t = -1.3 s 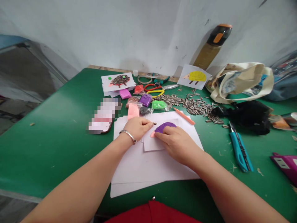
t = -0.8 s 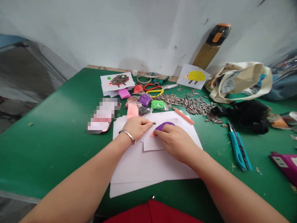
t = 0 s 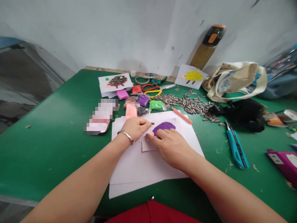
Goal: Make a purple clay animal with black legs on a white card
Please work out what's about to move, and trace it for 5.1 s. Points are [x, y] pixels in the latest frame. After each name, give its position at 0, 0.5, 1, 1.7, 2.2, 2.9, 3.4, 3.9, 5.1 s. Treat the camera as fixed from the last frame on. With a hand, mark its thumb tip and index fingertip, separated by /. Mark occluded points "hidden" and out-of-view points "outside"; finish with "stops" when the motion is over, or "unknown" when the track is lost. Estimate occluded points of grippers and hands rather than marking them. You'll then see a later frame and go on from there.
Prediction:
right hand: [158, 142]/[151, 138] [160, 141]/[152, 137] [160, 140]/[152, 135] [158, 139]/[151, 136] [156, 138]/[151, 136] [158, 137]/[152, 135] [166, 142]/[154, 136] [168, 144]/[154, 138] [165, 144]/[153, 139]

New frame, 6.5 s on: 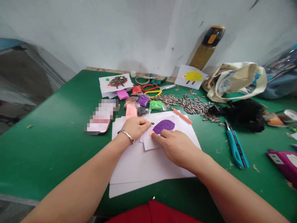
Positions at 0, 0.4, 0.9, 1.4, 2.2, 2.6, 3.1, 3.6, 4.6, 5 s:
dark sunflower seed: [153, 123] [153, 123] [152, 123] [153, 123] [153, 123] [152, 123] [152, 123] [152, 123] [158, 126] [168, 118]
left hand: [151, 123]/[151, 127] [150, 124]/[151, 127] [151, 123]/[150, 129] [150, 124]/[150, 128] [151, 123]/[150, 129] [150, 123]/[150, 129] [151, 124]/[151, 128] [151, 123]/[150, 129] [156, 127]/[154, 136] [159, 127]/[157, 131]
right hand: [164, 142]/[153, 135] [164, 142]/[153, 135] [165, 143]/[154, 135] [164, 141]/[154, 134] [163, 143]/[152, 135] [164, 142]/[153, 133] [164, 142]/[153, 133] [167, 143]/[154, 133] [163, 127]/[159, 121] [172, 119]/[167, 120]

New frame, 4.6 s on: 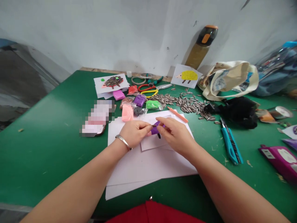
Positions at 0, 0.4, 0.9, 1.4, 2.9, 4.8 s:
dark sunflower seed: [154, 126] [164, 117] [168, 116] [167, 124] [164, 125] hidden
left hand: [152, 127]/[150, 136] [155, 127]/[153, 131] [154, 143]/[154, 126] [154, 142]/[155, 126] [155, 148]/[156, 125] [154, 145]/[154, 127]
right hand: [160, 127]/[155, 121] [168, 118]/[163, 120] [171, 118]/[167, 117] [172, 123]/[168, 128] [167, 125]/[162, 127] [152, 129]/[148, 134]

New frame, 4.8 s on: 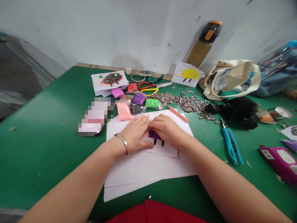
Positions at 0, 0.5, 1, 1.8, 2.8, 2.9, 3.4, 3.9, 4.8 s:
right hand: [152, 129]/[148, 134] [153, 126]/[151, 132] [155, 126]/[153, 131] [159, 137]/[153, 139] [153, 135]/[151, 139] [153, 135]/[151, 138] [152, 134]/[151, 139] [151, 134]/[150, 138] [154, 130]/[153, 134]

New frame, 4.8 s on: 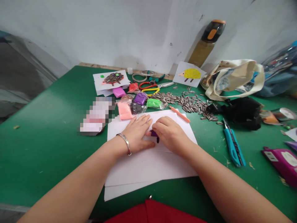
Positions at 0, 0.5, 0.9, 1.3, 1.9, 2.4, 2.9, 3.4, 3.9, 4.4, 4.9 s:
left hand: [155, 144]/[155, 127] [154, 141]/[156, 125] [155, 142]/[156, 126] [153, 141]/[156, 125] [156, 143]/[154, 125] [156, 142]/[155, 126] [156, 142]/[154, 126] [155, 145]/[153, 122] [150, 137]/[152, 122] [146, 135]/[151, 122] [144, 134]/[152, 124]
right hand: [154, 129]/[154, 134] [151, 135]/[150, 137] [152, 134]/[151, 138] [153, 135]/[152, 140] [155, 135]/[153, 139] [154, 134]/[151, 137] [153, 133]/[151, 137] [167, 123]/[166, 129] [161, 130]/[160, 134] [161, 130]/[159, 134] [154, 134]/[149, 139]

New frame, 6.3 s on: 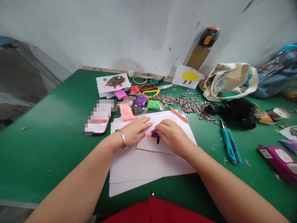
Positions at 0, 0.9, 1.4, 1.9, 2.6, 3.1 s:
left hand: [145, 132]/[153, 125] [151, 135]/[154, 126] [155, 138]/[157, 132] [155, 142]/[157, 131] [153, 145]/[157, 132] [155, 146]/[158, 131]
right hand: [158, 129]/[157, 135] [166, 133]/[163, 138] [177, 126]/[174, 129] [178, 126]/[175, 129] [178, 135]/[176, 140] [177, 136]/[174, 141]

